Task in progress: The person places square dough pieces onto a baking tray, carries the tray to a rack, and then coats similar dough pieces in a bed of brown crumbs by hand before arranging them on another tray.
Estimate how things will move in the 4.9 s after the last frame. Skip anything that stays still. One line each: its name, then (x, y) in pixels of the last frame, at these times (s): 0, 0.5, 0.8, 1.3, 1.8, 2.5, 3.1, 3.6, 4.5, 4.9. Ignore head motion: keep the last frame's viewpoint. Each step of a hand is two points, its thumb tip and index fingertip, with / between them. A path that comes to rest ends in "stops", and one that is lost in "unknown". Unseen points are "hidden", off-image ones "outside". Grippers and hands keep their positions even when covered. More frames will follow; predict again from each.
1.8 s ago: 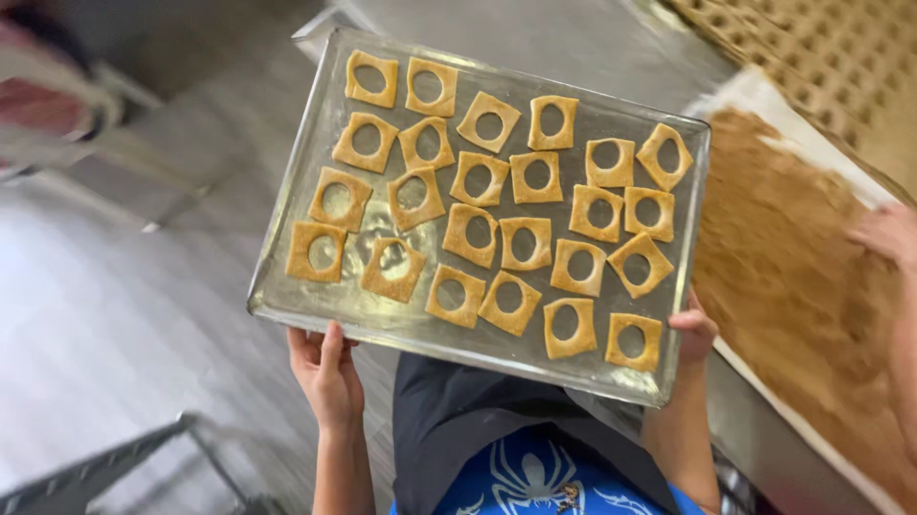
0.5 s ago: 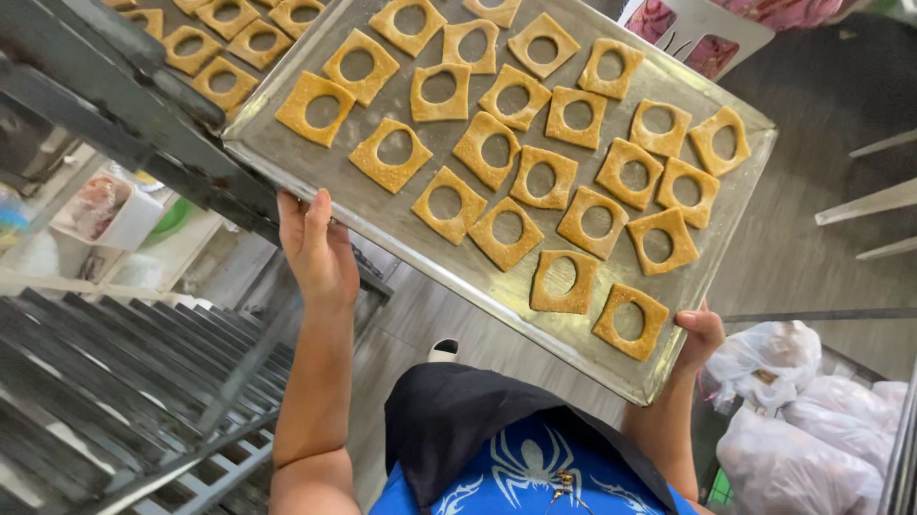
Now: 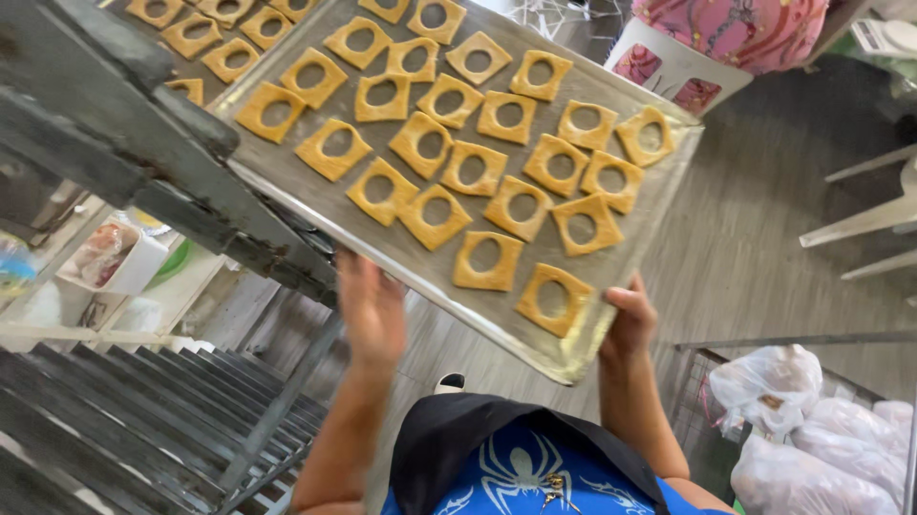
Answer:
metal baking tray filled with dough squares: (461, 157) (401, 145) (386, 149) hidden hidden hidden hidden hidden hidden hidden
left hand: (365, 262)/(356, 224) (432, 356)/(440, 315) (455, 367)/(467, 333) outside outside outside outside outside outside outside
right hand: (610, 291)/(596, 236) (450, 222)/(451, 175) (450, 240)/(439, 210) outside outside outside outside outside outside outside

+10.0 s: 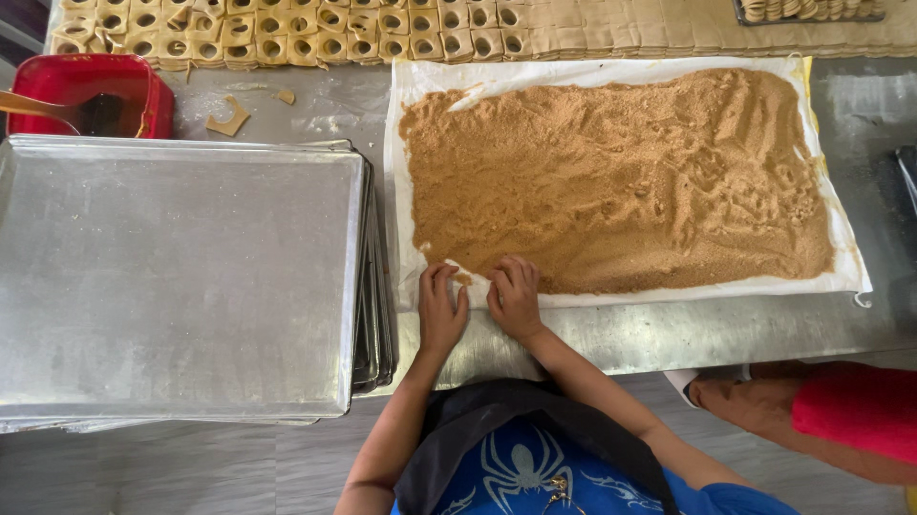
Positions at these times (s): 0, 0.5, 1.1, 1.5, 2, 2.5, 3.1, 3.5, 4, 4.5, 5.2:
dough square with hole: hidden hidden hidden hidden hidden hidden (592, 250) (572, 247) (517, 238) (516, 239) (509, 220)
dough square with hole: hidden hidden hidden hidden hidden hidden (507, 202) (490, 204) (469, 238) stops
left hand: (463, 289)/(455, 268) (463, 291)/(455, 269) (464, 290)/(454, 269) (464, 290)/(454, 270) (464, 290)/(455, 269) (468, 288)/(459, 267) (473, 275)/(469, 259) (488, 228)/(487, 209) (460, 194)/(460, 177) (474, 181)/(471, 179) (459, 236)/(451, 231)
right hand: (493, 284)/(490, 277) (492, 284)/(490, 277) (492, 286)/(490, 278) (491, 286)/(490, 278) (492, 286)/(490, 278) (494, 285)/(492, 278) (504, 281)/(504, 273) (554, 265)/(559, 248) (533, 209)/(532, 203) (514, 259)/(514, 250) (501, 167)/(500, 160)

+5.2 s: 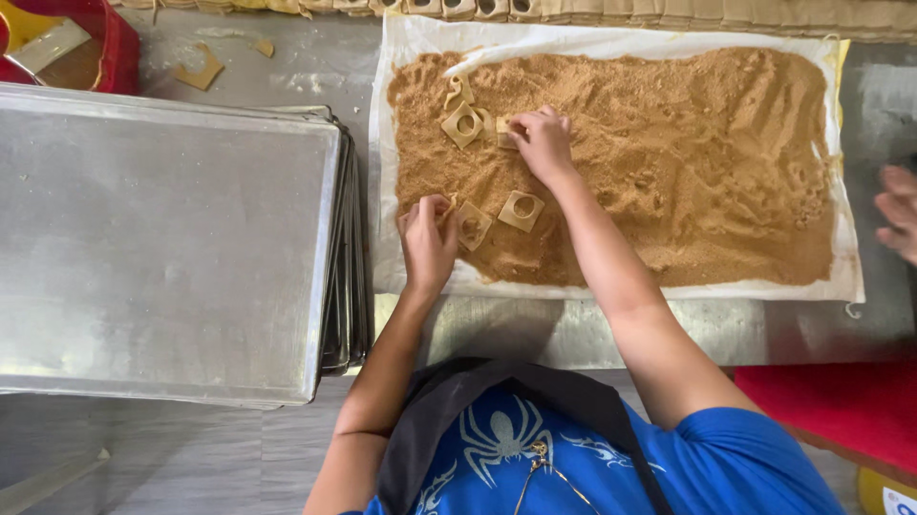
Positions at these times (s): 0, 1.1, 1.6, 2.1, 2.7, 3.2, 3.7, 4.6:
thick bunch of dough squares: hidden hidden hidden (497, 164) (522, 110) (581, 171) (568, 123) (556, 175)
small bunch of dough squares: hidden hidden hidden (445, 125) (443, 119) (452, 131) (499, 211) (462, 146)
dough square with hole: (521, 210) (521, 210) (521, 210) (521, 210) (521, 210) (521, 210) (502, 209) hidden
left hand: (458, 213)/(450, 207) (458, 180)/(454, 157) (437, 96)/(413, 55) (456, 145)/(459, 115) (463, 134)/(468, 110) (482, 148)/(481, 119) (502, 228)/(516, 188) (478, 154)/(469, 126)
right hand: (512, 133)/(511, 125) (520, 181)/(513, 163) (487, 144)/(482, 127) (494, 194)/(489, 165) (523, 130)/(517, 104) (569, 182)/(573, 159) (542, 138)/(543, 103) (550, 186)/(554, 156)

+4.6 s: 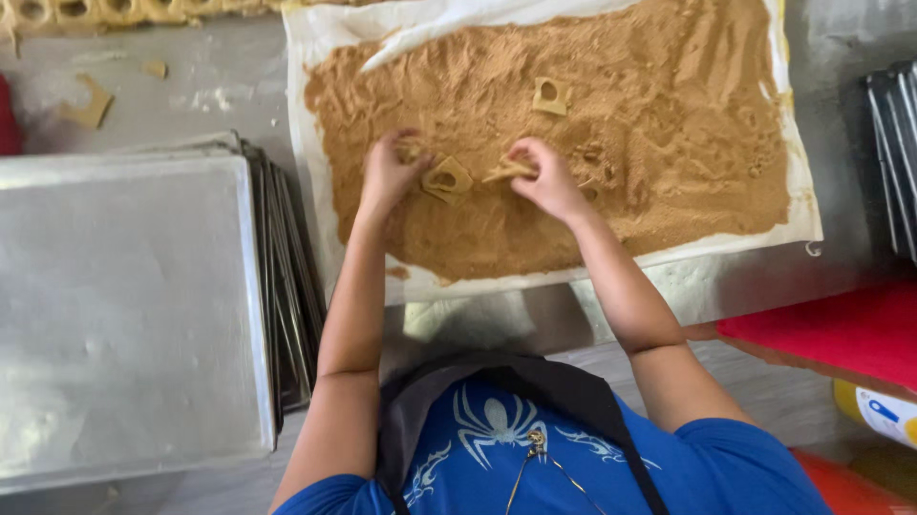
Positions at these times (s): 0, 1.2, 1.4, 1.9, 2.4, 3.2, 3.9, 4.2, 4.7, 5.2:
thick bunch of dough squares: (512, 169) (521, 176) (542, 152) (547, 143) (431, 162) (128, 211) (98, 206) (69, 213) (60, 282) (79, 323)
small bunch of dough squares: (411, 150) (432, 169) (433, 164) (430, 148) (294, 183) outside (40, 233) outside outside outside
left hand: (429, 156)/(416, 129) (443, 178)/(430, 139) (449, 185)/(457, 157) (448, 176)/(426, 130) (510, 213)/(505, 163) outside (27, 214)/(33, 196) outside outside outside
right hand: (506, 180)/(507, 150) (510, 191)/(507, 170) (533, 152)/(544, 135) (522, 161)/(542, 128) (499, 151)/(504, 122) (142, 203)/(61, 174) (100, 191)/(55, 176) (74, 220)/(41, 190) (81, 271)/(32, 256) (95, 306)/(52, 296)

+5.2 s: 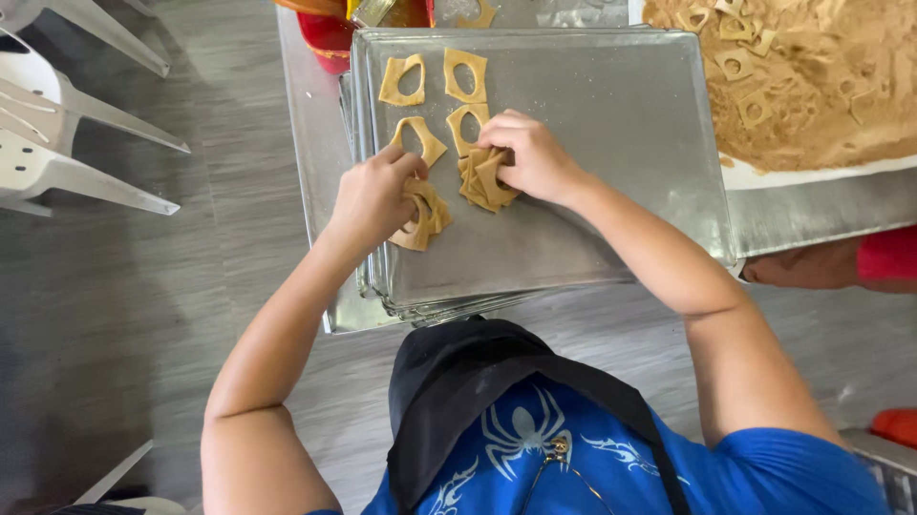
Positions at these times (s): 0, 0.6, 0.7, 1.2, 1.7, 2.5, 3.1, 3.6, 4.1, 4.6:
thick bunch of dough squares: (487, 177) (513, 198) (522, 163) (527, 117) (562, 117) (532, 106) hidden hidden hidden hidden
small bunch of dough squares: (420, 216) (419, 268) (429, 281) (402, 267) hidden hidden hidden hidden hidden hidden
left hand: (406, 197)/(422, 172) (416, 263)/(431, 238) (422, 282)/(438, 261) (402, 270)/(421, 242) (536, 205)/(538, 193) (531, 251)/(531, 224) (519, 122)/(527, 94) (675, 44)/(682, 38) (659, 83)/(657, 68) (650, 138)/(654, 122)
right hand: (499, 165)/(482, 148) (531, 192)/(511, 175) (539, 154)/(519, 139) (531, 110)/(522, 88) (563, 111)/(564, 98) (543, 91)/(540, 75) (565, 124)/(568, 100) (715, 113)/(727, 96) (714, 140)/(722, 118) (689, 101)/(688, 95)

